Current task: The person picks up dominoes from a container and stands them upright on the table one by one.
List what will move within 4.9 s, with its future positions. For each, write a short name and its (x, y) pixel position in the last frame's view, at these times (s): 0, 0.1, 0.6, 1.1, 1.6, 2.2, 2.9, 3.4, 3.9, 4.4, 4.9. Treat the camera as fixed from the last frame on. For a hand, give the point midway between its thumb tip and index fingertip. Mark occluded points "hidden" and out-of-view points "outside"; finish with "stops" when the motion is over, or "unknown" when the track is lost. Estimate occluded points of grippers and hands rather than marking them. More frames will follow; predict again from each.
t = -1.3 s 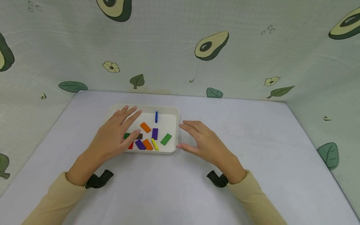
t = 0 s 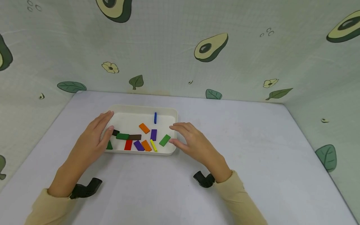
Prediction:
left hand: (111, 121) (108, 121) (99, 121) (96, 123) (90, 124) (89, 131) (94, 135) (95, 139) stops
right hand: (171, 136) (170, 137) (164, 139) (160, 139) (157, 140) (154, 139) (149, 141) (150, 147) stops

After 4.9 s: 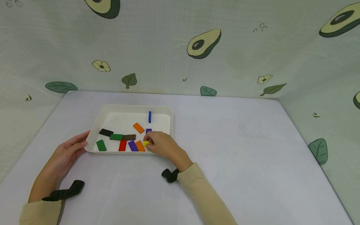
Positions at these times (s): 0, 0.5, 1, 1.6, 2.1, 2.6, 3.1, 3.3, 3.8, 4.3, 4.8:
yellow domino: (146, 143) (146, 142) (145, 140) (153, 132) (170, 121) (185, 117) (191, 118) stops
right hand: (145, 145) (145, 144) (144, 141) (153, 131) (171, 119) (187, 114) (194, 117) (194, 118) (193, 120) stops

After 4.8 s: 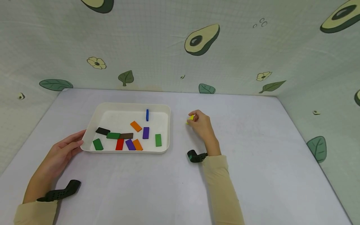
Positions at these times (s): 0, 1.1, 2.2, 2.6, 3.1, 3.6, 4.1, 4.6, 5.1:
right hand: (189, 118) (189, 120) (189, 118) (189, 118) (188, 116) (186, 111) (176, 111) (159, 120) (147, 130)

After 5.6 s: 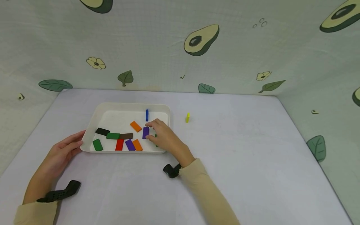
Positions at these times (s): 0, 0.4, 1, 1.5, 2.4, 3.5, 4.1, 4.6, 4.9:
purple domino: (146, 133) (146, 133) (145, 134) (145, 135) (144, 134) (153, 122) (169, 113) (188, 108) (196, 108)
right hand: (145, 132) (144, 131) (144, 134) (143, 134) (143, 134) (152, 120) (172, 111) (191, 106) (199, 107)

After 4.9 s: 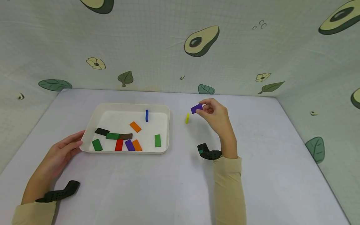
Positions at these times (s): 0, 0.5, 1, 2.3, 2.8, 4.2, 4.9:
purple domino: (196, 109) (201, 112) (200, 115) (198, 118) stops
right hand: (199, 108) (204, 111) (203, 114) (198, 117) stops

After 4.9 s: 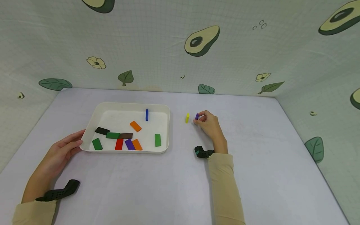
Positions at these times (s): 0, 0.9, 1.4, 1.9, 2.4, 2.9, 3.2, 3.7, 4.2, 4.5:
right hand: (197, 118) (199, 113) (183, 114) (166, 121) (152, 130) (139, 136) (135, 139) (133, 141) (132, 144) (132, 145)

